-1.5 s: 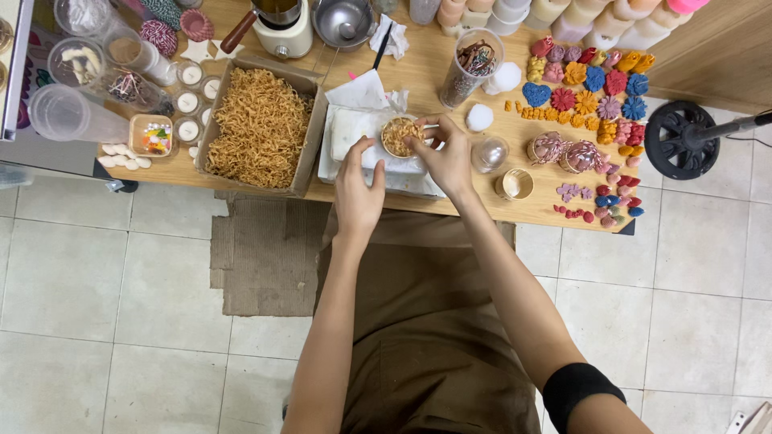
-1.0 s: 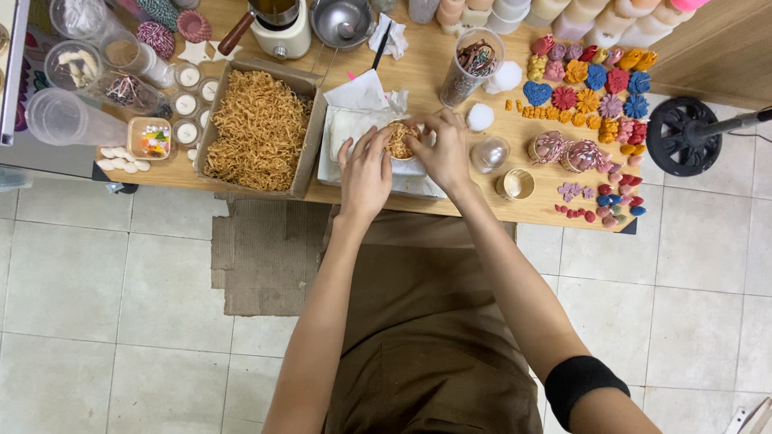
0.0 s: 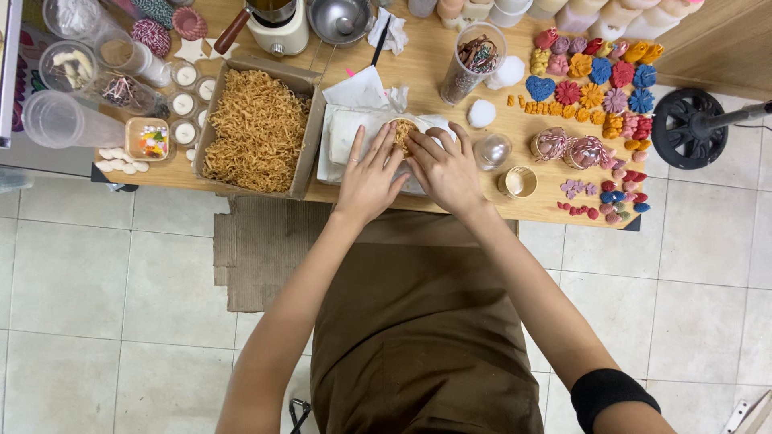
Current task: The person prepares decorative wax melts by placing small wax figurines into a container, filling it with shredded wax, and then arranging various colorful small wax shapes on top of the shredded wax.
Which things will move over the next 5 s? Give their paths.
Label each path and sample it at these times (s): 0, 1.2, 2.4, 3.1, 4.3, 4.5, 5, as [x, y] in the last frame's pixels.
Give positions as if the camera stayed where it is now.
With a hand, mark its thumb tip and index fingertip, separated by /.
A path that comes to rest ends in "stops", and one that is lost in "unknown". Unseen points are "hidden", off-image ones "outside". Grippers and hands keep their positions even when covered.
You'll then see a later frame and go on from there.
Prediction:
left hand: [407, 175]/[396, 148] [411, 183]/[400, 136] [393, 182]/[391, 136] [401, 176]/[393, 128] [402, 187]/[403, 147] stops
right hand: [411, 160]/[410, 141] [420, 175]/[418, 147] [409, 174]/[402, 143] [421, 172]/[413, 136] [428, 175]/[416, 155] [437, 169]/[421, 140] [432, 173]/[417, 149]

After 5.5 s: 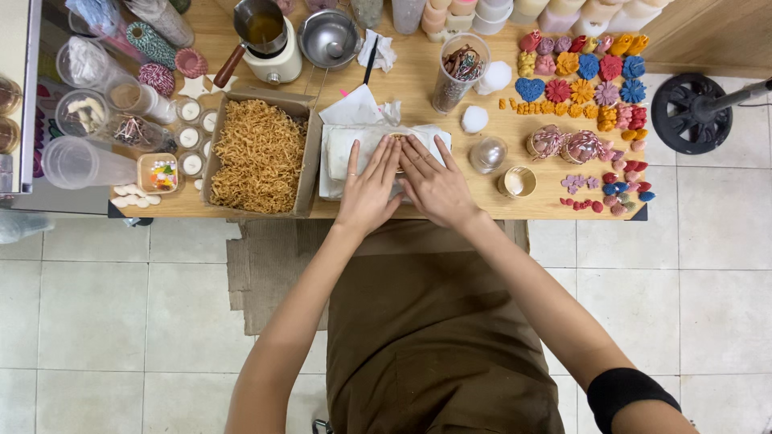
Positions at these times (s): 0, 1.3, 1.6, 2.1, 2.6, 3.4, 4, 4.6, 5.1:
left hand: [399, 194]/[395, 142] [395, 190]/[385, 156] [395, 192]/[391, 169] [394, 198]/[398, 163] [395, 193]/[392, 159] [396, 202]/[395, 169] [395, 192]/[390, 170] [388, 196]/[380, 172] [395, 192]/[392, 159]
right hand: [403, 181]/[401, 148] [408, 181]/[407, 148] [407, 188]/[402, 165] [409, 184]/[408, 157] [406, 185]/[404, 160] [408, 189]/[403, 153] [409, 189]/[403, 158] [412, 185]/[408, 151] [405, 191]/[396, 155]

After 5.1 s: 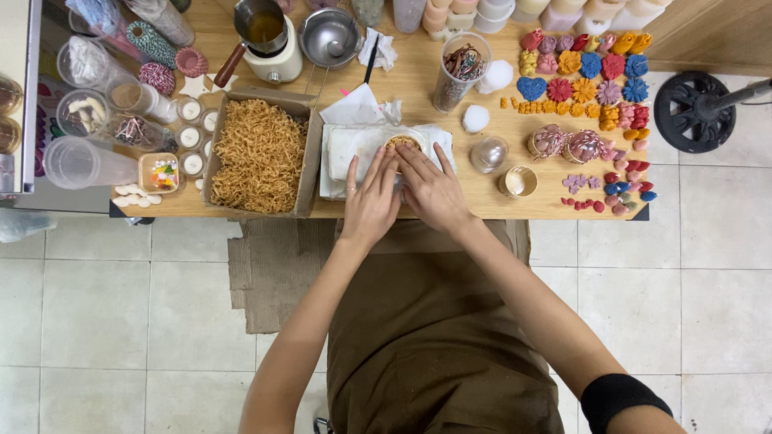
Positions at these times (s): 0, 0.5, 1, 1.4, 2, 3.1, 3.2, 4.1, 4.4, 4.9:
small round cup of shredded wax: [403, 152] [404, 152] [404, 152] [404, 152] [404, 152] [397, 145] [397, 145] [434, 146] stops
left hand: [396, 191]/[393, 158] [395, 197]/[391, 161] [400, 195]/[403, 158] [427, 182]/[381, 129] [503, 237]/[504, 231] [395, 159]/[346, 126] [394, 160]/[347, 128] [393, 198]/[349, 166] [390, 210]/[346, 175] [397, 207]/[356, 173]
right hand: [406, 191]/[397, 154] [427, 200]/[425, 162] [468, 210]/[474, 175] [521, 216]/[535, 191] [556, 221]/[556, 219] [564, 223]/[563, 222] [560, 222]/[559, 221] [635, 194]/[678, 167] [612, 198]/[646, 176] [562, 224]/[579, 201]

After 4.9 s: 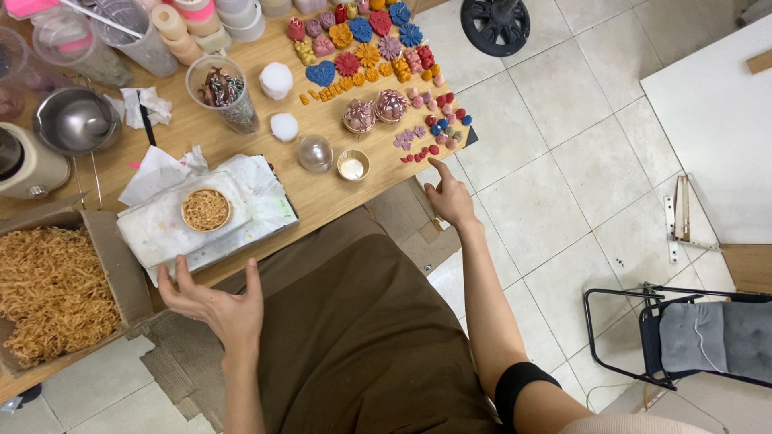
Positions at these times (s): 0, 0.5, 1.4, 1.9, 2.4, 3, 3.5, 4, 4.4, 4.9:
small round cup of shredded wax: [205, 210] [205, 210] [205, 210] [205, 210] [205, 210] [210, 198] [217, 199] [219, 196] [219, 197] [206, 202]
light pink wax berry: [432, 105] [432, 105] [432, 105] [432, 105] [432, 105] [432, 105] [432, 105] [432, 105] [432, 105] [415, 169]
left hand: [251, 261]/[176, 259] [249, 271]/[180, 264] [255, 261]/[187, 251] [253, 267]/[185, 259] [229, 241]/[132, 235] [239, 206]/[164, 188] [247, 212]/[168, 193] [247, 214]/[169, 194] [248, 214]/[167, 195] [239, 212]/[164, 194]
right hand: [427, 187]/[432, 159] [420, 194]/[423, 168] [428, 190]/[435, 166] [423, 197]/[428, 177] [414, 209]/[416, 190] [418, 208]/[418, 192] [463, 133]/[466, 129] [440, 111]/[449, 108] [442, 102]/[448, 102] [415, 175]/[415, 171]

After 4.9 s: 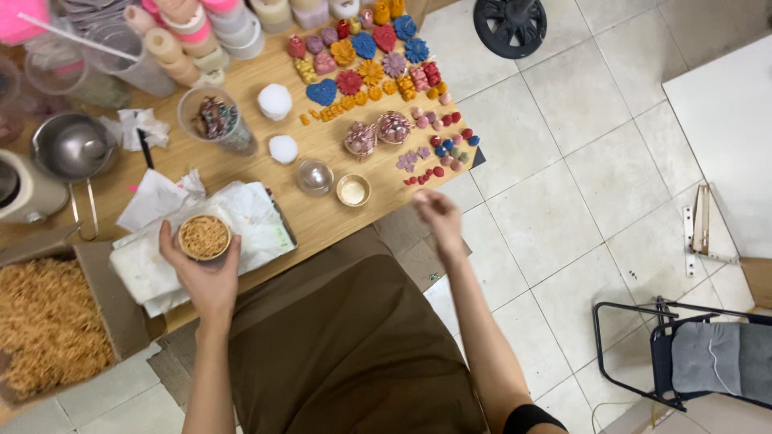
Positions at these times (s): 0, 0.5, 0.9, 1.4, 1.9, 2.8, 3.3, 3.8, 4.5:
small round cup of shredded wax: [204, 237] [206, 245] [197, 253] [197, 248] [198, 244] [208, 233] [200, 226] stops
light pink wax berry: [420, 198] [288, 212] [210, 224] [194, 230] [196, 224] [191, 230] stops
red wax berry: [467, 133] [467, 133] [467, 133] [467, 133] [467, 133] [467, 133] [467, 133] [466, 121] [486, 106]
left hand: [238, 239]/[161, 222] [242, 250]/[173, 229] [232, 259]/[153, 250] [223, 258]/[162, 250] [222, 256]/[183, 259] [235, 246]/[162, 244] [241, 255]/[159, 260] [243, 251]/[161, 252] [237, 253]/[155, 245]
right hand: [419, 200]/[420, 194] [281, 227]/[281, 208] [200, 244]/[195, 225] [186, 245]/[183, 229] [190, 235]/[191, 224] [368, 206]/[372, 188] [474, 144]/[478, 131] [461, 129]/[465, 118] [483, 111]/[496, 99]

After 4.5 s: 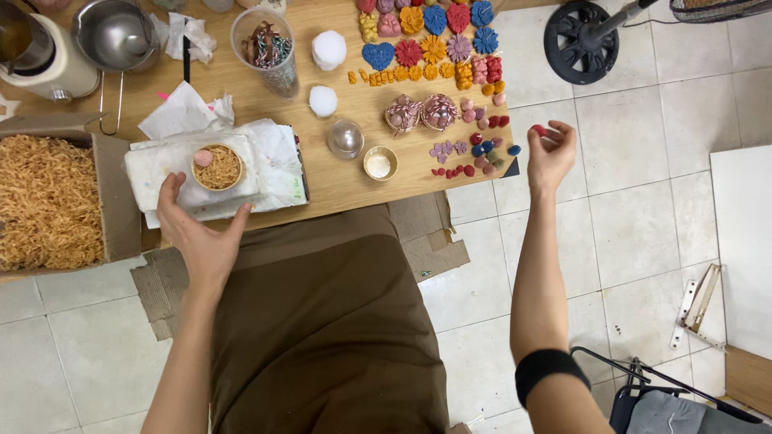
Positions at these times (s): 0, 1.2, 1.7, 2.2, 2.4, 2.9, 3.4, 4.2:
small round cup of shredded wax: [217, 168] [224, 184] [223, 185] [223, 187] [225, 185] [234, 183] [226, 179] [220, 184]
red wax berry: [538, 130] [212, 171] stops
left hand: [247, 207]/[169, 175] [246, 206]/[163, 170] [243, 204]/[165, 171] [239, 206]/[194, 170] [240, 205]/[192, 169] [257, 202]/[183, 161] [257, 197]/[173, 156] [252, 203]/[170, 165]
right hand: [533, 134]/[549, 126] [227, 180]/[219, 154] [221, 181]/[212, 162] [225, 180]/[211, 164] [225, 181]/[213, 165] [260, 177]/[253, 146] [479, 183]/[488, 175] [482, 172]/[497, 177]

